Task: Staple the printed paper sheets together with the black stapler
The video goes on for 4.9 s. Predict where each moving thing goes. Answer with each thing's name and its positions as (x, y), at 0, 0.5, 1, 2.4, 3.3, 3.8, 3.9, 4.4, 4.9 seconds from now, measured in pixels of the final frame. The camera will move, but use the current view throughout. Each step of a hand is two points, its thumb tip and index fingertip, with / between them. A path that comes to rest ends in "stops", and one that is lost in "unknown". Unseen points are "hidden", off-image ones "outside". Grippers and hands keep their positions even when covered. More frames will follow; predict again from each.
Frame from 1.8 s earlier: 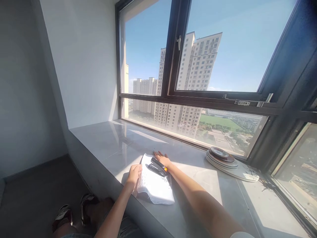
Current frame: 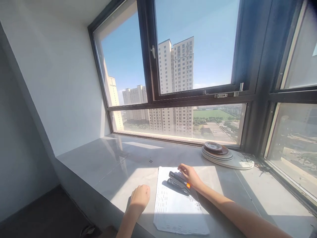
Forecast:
black stapler with orange button: (179, 183) (179, 182) (181, 185) (183, 186) (203, 175) (203, 196) (203, 198) (201, 195) (201, 194)
left hand: (144, 190)/(147, 197) (170, 203)/(169, 188) (170, 202)/(167, 186) (169, 202)/(168, 186) (168, 199)/(166, 185) (169, 198)/(168, 185) (169, 198)/(168, 185) (170, 199)/(169, 186) (170, 199)/(170, 187)
right hand: (179, 170)/(177, 174) (182, 189)/(179, 178) (187, 192)/(182, 181) (186, 193)/(182, 182) (209, 177)/(207, 173) (207, 199)/(203, 197) (204, 199)/(202, 198) (202, 198)/(201, 198) (202, 197)/(200, 197)

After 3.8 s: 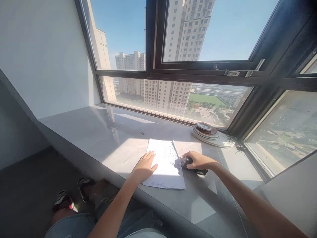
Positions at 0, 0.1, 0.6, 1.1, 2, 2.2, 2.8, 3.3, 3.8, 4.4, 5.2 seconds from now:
printed white paper sheets: (164, 163) (164, 163) (164, 163) (164, 163) (164, 163) (164, 163) (164, 160) (164, 159) (161, 162) (163, 157) (161, 160)
left hand: (156, 165)/(156, 155) (157, 165)/(156, 155) (157, 165)/(158, 155) (157, 165)/(158, 156) (157, 164)/(159, 157) (170, 174)/(171, 167) (181, 179)/(183, 171) (179, 180)/(185, 175) (177, 182)/(181, 172) (181, 178)/(184, 175) (182, 184)/(181, 174)
right hand: (189, 167)/(186, 165) (187, 167)/(185, 166) (185, 166)/(184, 166) (185, 165)/(183, 165) (180, 163)/(183, 162) (180, 152)/(183, 160) (182, 153)/(187, 159) (181, 154)/(187, 159) (182, 154)/(186, 159) (181, 155)/(185, 160) (181, 158)/(189, 162)

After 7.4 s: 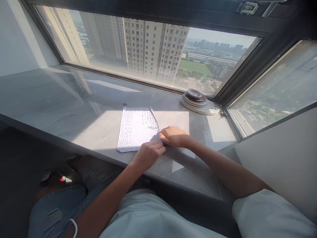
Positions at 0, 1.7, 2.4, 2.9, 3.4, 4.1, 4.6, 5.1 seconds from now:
printed white paper sheets: (139, 128) (142, 133) (145, 133) (144, 137) (138, 136) stops
black stapler with orange button: (171, 141) (178, 136) (153, 129) (152, 130) (149, 131) (150, 125) (146, 131) (148, 130)
left hand: (160, 147)/(159, 154) (159, 154)/(158, 140) (153, 149)/(154, 142) (131, 121)/(135, 120) (125, 121)/(130, 123) (116, 122)/(126, 118) (125, 124)/(132, 123) (129, 126)/(131, 123)
right hand: (160, 136)/(166, 142) (180, 139)/(176, 131) (149, 131)/(150, 129) (157, 130)/(149, 126) (155, 133)/(147, 125) (154, 133)/(147, 125) (152, 142)/(139, 138) (149, 140)/(140, 140)

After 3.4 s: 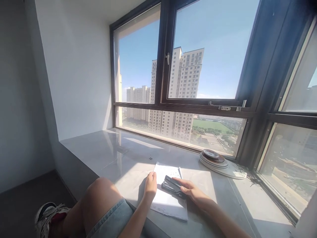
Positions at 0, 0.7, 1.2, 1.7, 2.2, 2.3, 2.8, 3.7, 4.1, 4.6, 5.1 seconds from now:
black stapler with orange button: (174, 187) (174, 180) (171, 186) (173, 186) (176, 181) (175, 183) (174, 182) (176, 184) stops
small strip of staples: hidden hidden hidden hidden hidden hidden hidden (188, 177) (187, 177) (186, 176) (191, 168)
left hand: (154, 173)/(157, 176) (148, 172)/(154, 170) (154, 176)/(160, 176) (157, 178)/(159, 176) (162, 179)/(162, 177) (165, 181)/(165, 180) (169, 191)/(169, 187) (150, 161)/(154, 158) (148, 161)/(150, 161) (149, 157)/(149, 158) (153, 162)/(153, 162)
right hand: (181, 187)/(173, 179) (180, 188)/(173, 179) (178, 198)/(167, 191) (176, 195)/(168, 193) (177, 187)/(176, 178) (175, 188)/(175, 180) (172, 192)/(167, 193) (188, 176)/(188, 177) (188, 178)/(188, 179) (187, 178)/(187, 179) (192, 171)/(189, 169)

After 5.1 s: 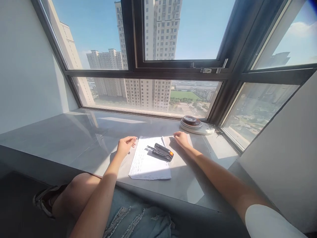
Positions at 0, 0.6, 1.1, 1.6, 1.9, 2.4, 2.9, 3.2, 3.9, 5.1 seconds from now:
printed white paper sheets: (151, 158) (151, 158) (151, 158) (151, 158) (151, 158) (151, 158) (151, 158) (151, 158) (171, 157) (135, 159)
black stapler with orange button: (162, 153) (162, 151) (161, 154) (162, 153) (162, 153) (161, 153) (160, 153) (159, 152) (178, 156) (164, 162)
small strip of staples: (135, 141) (149, 146) (151, 152) (151, 152) (151, 152) hidden hidden hidden hidden hidden
left hand: (137, 139)/(137, 139) (148, 146)/(150, 146) (150, 151)/(152, 152) (150, 154)/(152, 154) (150, 155)/(152, 154) (148, 155)/(148, 151) (152, 157)/(151, 151) (151, 158)/(153, 147) (135, 156)/(136, 150) (114, 160)/(118, 152)
right hand: (175, 137)/(172, 137) (162, 153)/(162, 148) (162, 156)/(161, 151) (162, 155)/(161, 150) (162, 155)/(161, 150) (162, 155)/(161, 150) (162, 155)/(161, 150) (159, 155)/(159, 151) (180, 149)/(177, 149) (130, 144)/(130, 137)

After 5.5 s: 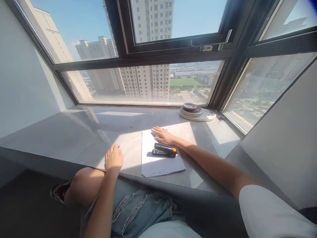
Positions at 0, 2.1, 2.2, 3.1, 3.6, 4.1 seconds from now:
bunch of keys on a keychain: (219, 118) (219, 118) (219, 118) (215, 112) (211, 107) (190, 130)
left hand: (118, 150)/(121, 147) (122, 143)/(123, 142) stops
right hand: (155, 137)/(152, 132) (225, 124)/(218, 122) (225, 125)/(218, 123) unknown

